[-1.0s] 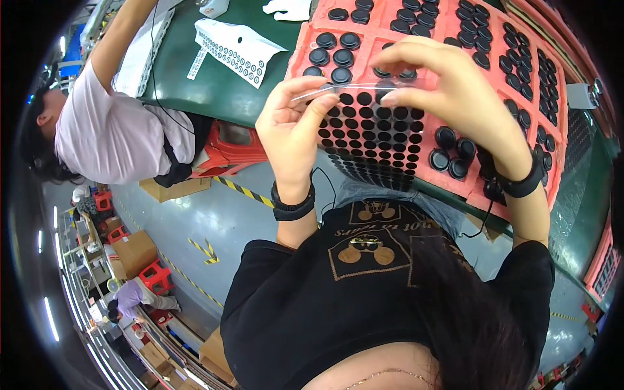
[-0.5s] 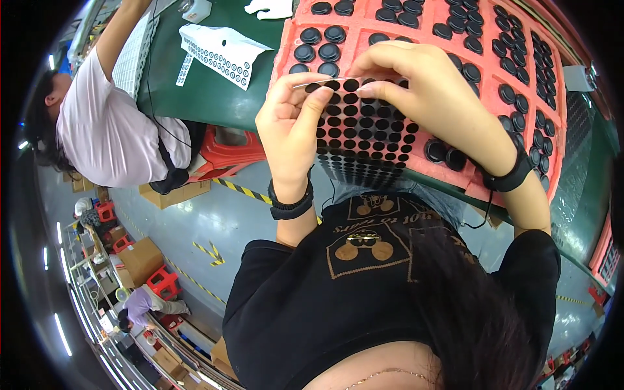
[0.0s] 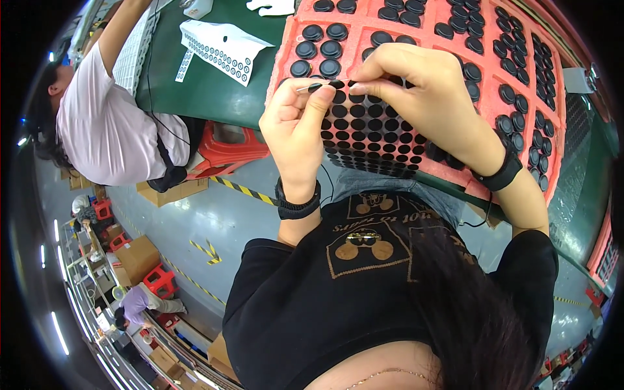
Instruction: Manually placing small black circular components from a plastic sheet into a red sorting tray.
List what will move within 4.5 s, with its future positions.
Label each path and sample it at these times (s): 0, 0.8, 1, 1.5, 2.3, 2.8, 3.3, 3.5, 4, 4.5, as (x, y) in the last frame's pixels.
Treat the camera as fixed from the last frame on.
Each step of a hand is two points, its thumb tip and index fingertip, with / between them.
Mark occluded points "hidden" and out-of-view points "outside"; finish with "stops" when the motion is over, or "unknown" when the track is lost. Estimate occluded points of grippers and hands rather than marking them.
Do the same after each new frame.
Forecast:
clear sheet of black round stickers: (372, 132) (361, 122) (350, 123) (335, 154) (337, 157) stops
black round sticker: (352, 84) (309, 87) (302, 88) (286, 91) (299, 97) stops
black round sticker: hidden hidden hidden hidden hidden (300, 87) (284, 96) (286, 96) (289, 98) (292, 98)
left hand: (327, 88)/(325, 82) (321, 84)/(331, 78) (312, 89)/(325, 82) (298, 125)/(307, 122) (298, 125)/(309, 122) (301, 128)/(310, 125) (302, 126)/(310, 125) stops
right hand: (366, 84)/(366, 73) (343, 73)/(320, 56) (332, 81)/(313, 63) (305, 89)/(287, 48) (313, 92)/(292, 54) (307, 86)/(296, 75) (286, 90)/(287, 90) (287, 93)/(288, 92) (290, 95)/(292, 91) (292, 88)/(293, 78)

